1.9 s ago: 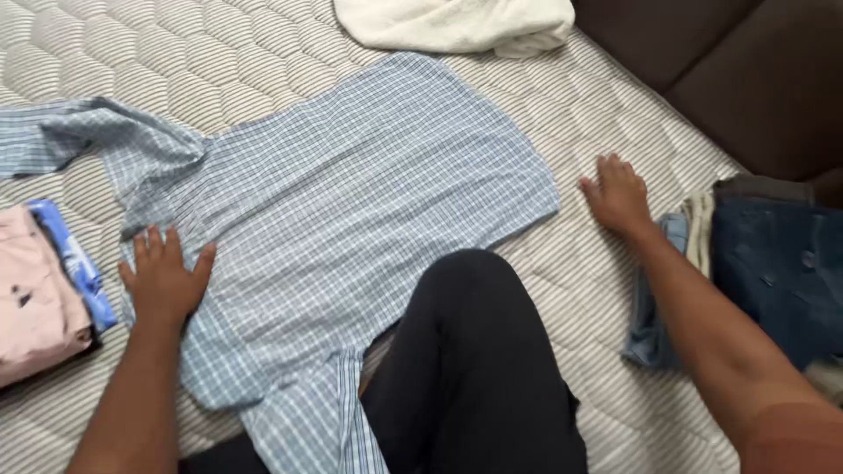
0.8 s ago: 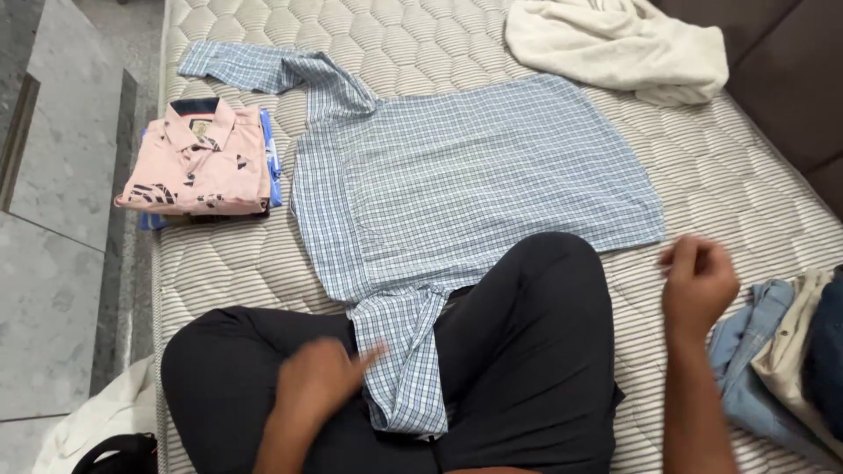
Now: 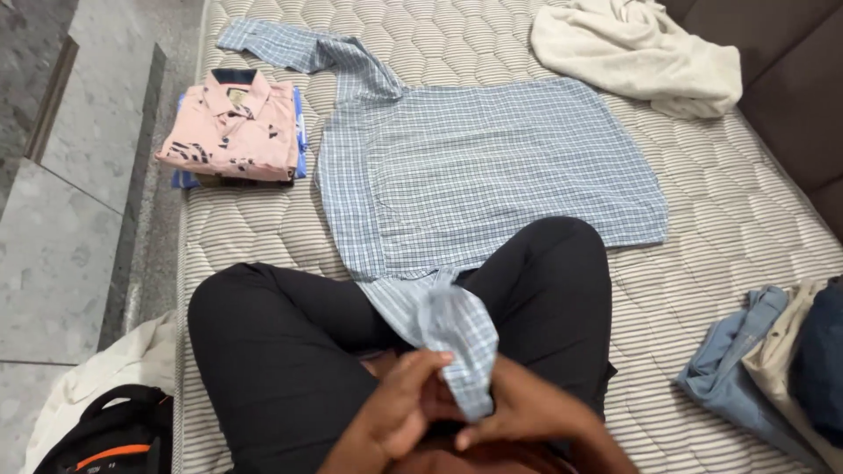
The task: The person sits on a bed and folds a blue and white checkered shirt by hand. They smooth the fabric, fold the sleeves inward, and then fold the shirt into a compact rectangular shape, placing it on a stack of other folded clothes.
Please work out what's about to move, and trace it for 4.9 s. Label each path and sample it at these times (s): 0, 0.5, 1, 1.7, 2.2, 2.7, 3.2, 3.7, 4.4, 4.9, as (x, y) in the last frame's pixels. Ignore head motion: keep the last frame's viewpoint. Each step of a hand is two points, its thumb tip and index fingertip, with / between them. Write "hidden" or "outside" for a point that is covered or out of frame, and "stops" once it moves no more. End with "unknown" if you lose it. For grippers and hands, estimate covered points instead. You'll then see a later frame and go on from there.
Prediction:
left hand: (448, 358)/(459, 370) (497, 409)/(476, 394) (478, 426)/(499, 382) (428, 381)/(429, 356) (399, 347)/(400, 328) (356, 340)/(375, 270) (371, 320)/(402, 272) (378, 313)/(398, 283) (392, 293)/(398, 285) (391, 322)/(391, 297)
right hand: (455, 428)/(449, 361) (640, 383)/(579, 390) (685, 464)/(658, 447) outside/(607, 468) unknown

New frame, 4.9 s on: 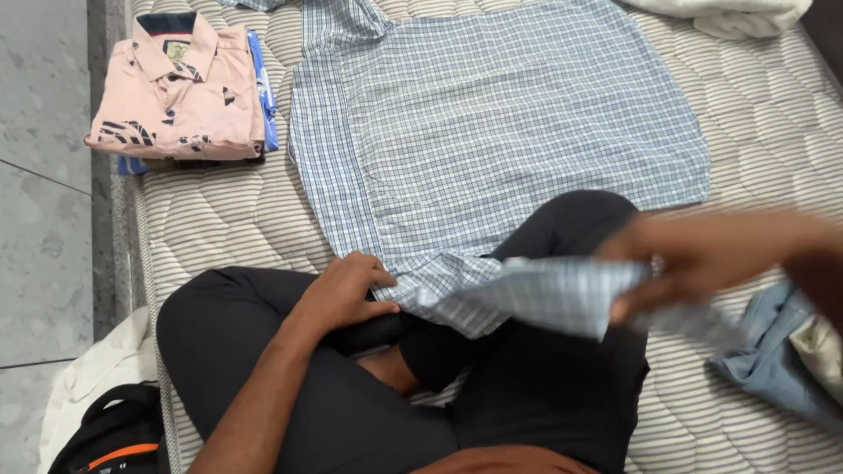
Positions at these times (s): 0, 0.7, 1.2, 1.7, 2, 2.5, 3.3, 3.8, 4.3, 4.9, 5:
blue and white checkered shirt: (481, 132) (483, 117) (461, 125) (451, 133) (458, 129) (464, 119) (468, 130) (451, 141) (440, 151) (453, 146) (453, 138)
left hand: (395, 311)/(393, 283) (358, 160)/(350, 184) (363, 173)/(346, 183) (338, 151)/(342, 171) (321, 150)/(328, 166) (290, 140)/(284, 155) (313, 216)/(298, 234) (345, 159)/(316, 158) (329, 154)/(306, 157) (323, 144)/(310, 148) (317, 147)/(300, 154)
right hand: (619, 313)/(619, 317) (556, 168)/(572, 164) (646, 191)/(663, 182) (659, 139)/(664, 144) (664, 111)/(670, 122) (664, 133)/(681, 146) (667, 171)/(676, 179) (624, 137)/(655, 115) (600, 135)/(614, 118) (616, 115)/(628, 119) (613, 118)/(629, 122)

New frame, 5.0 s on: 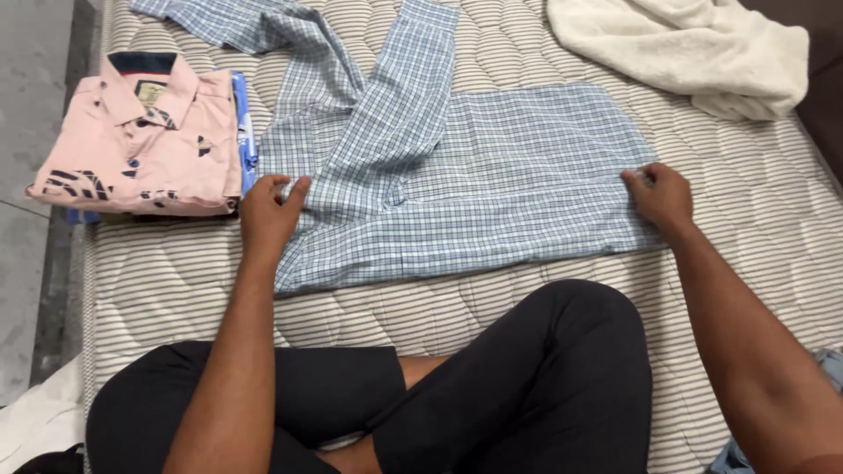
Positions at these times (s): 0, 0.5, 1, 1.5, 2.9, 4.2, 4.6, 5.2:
blue and white checkered shirt: (454, 182) (457, 182) (461, 178) (446, 183) (437, 189) (441, 189) (471, 188) (482, 188)
left hand: (305, 183)/(286, 187) (294, 216)/(276, 230) (298, 232)/(273, 244) (281, 229)/(255, 253) (510, 235)/(495, 196) (509, 243)/(490, 199) (498, 258)/(476, 210) (410, 263)/(386, 219)
right hand: (624, 173)/(639, 178) (629, 181)/(652, 188) (632, 171)/(645, 180) (656, 194)/(670, 210) (508, 232)/(507, 190) (519, 232)/(521, 191) (533, 234)/(537, 193) (544, 235)/(549, 196)

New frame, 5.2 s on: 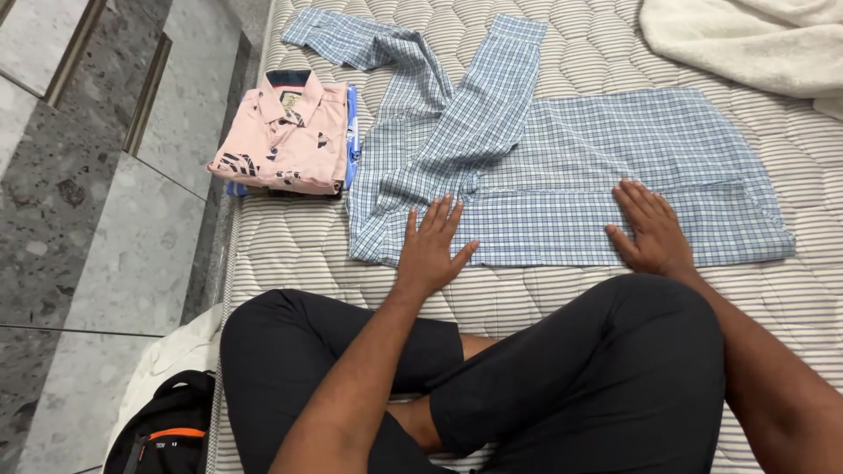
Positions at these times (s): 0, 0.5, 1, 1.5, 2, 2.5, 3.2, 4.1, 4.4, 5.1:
blue and white checkered shirt: (547, 178) (555, 180) (549, 175) (525, 179) (527, 173) (534, 177) (530, 177) (538, 190) (538, 190) (546, 172)
left hand: (475, 243)/(457, 203) (439, 236)/(417, 193) (412, 221)/(388, 181) (536, 224)/(522, 187) (532, 223)/(506, 183) (521, 217)/(495, 179) (519, 218)/(495, 182) (523, 221)/(498, 185) (522, 220)/(497, 186) (519, 225)/(504, 183)
right hand: (609, 225)/(616, 189) (612, 227)/(620, 190) (607, 225)/(617, 189) (554, 217)/(564, 174) (567, 220)/(577, 179) (638, 211)/(667, 176) (633, 213)/(663, 180) (636, 214)/(664, 184) (634, 214)/(662, 184) (664, 204)/(702, 171)

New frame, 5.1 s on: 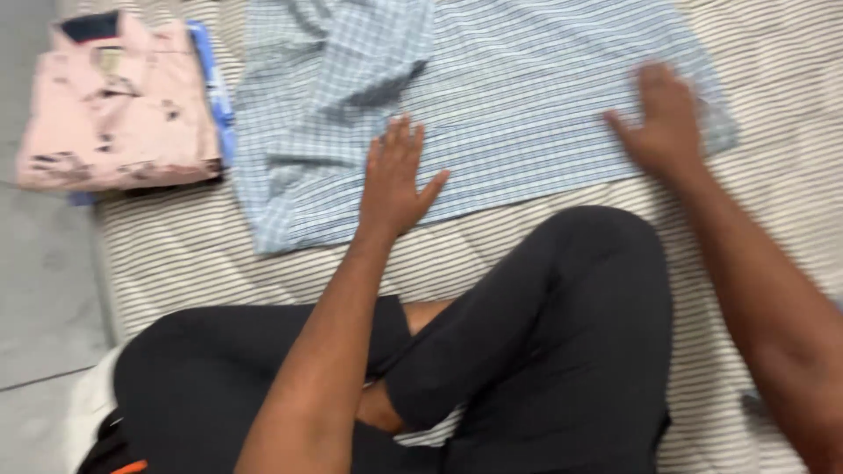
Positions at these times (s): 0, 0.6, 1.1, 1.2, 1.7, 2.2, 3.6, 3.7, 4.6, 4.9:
blue and white checkered shirt: (468, 99) (466, 109) (416, 114) (406, 109) (415, 110) (405, 109) (433, 125) (429, 129) (437, 104) (429, 108)
left hand: (447, 173)/(419, 122) (298, 171)/(257, 132) (307, 137)/(301, 128) (333, 139)/(330, 145) (355, 172)/(348, 182) (351, 174)/(348, 187) (287, 183)/(290, 161) (281, 188)/(281, 167) (300, 211)/(295, 186) (388, 134)/(363, 95)
right hand: (606, 114)/(643, 66) (657, 107)/(697, 70) (529, 35)/outside (459, 16)/outside outside outside (679, 73)/(673, 80) (699, 59)/(694, 63) (693, 88)/(723, 86) (532, 113)/(540, 71)

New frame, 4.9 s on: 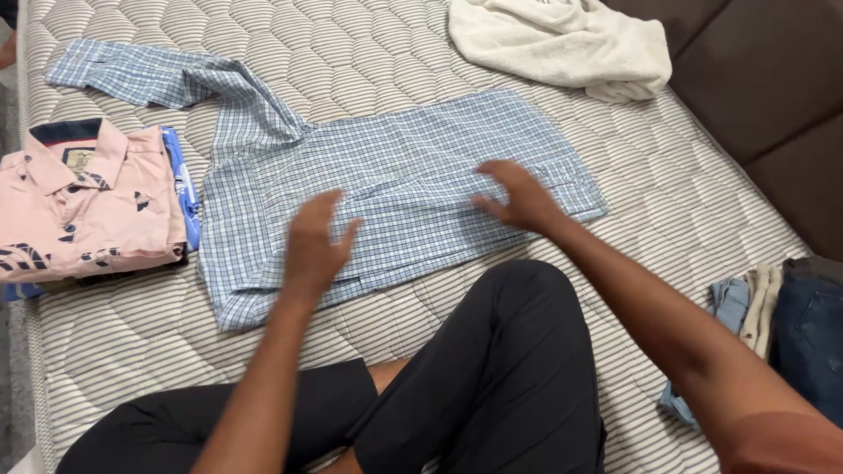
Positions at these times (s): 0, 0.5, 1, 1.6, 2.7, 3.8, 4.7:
blue and white checkered shirt: (395, 200) (386, 199) (412, 194) (416, 191) (394, 201) (404, 199) (394, 202)
left hand: (360, 222)/(340, 191) (383, 238)/(351, 203) (395, 237)/(364, 199) (325, 260)/(286, 223) (324, 249)/(289, 214) (287, 263)/(253, 230) (267, 209)/(267, 208)
right hand: (475, 203)/(476, 172) (513, 201)/(518, 165) (489, 204)/(496, 169) (490, 202)/(497, 167) (488, 201)/(491, 165) (502, 200)/(509, 168) (378, 139)/(377, 130)

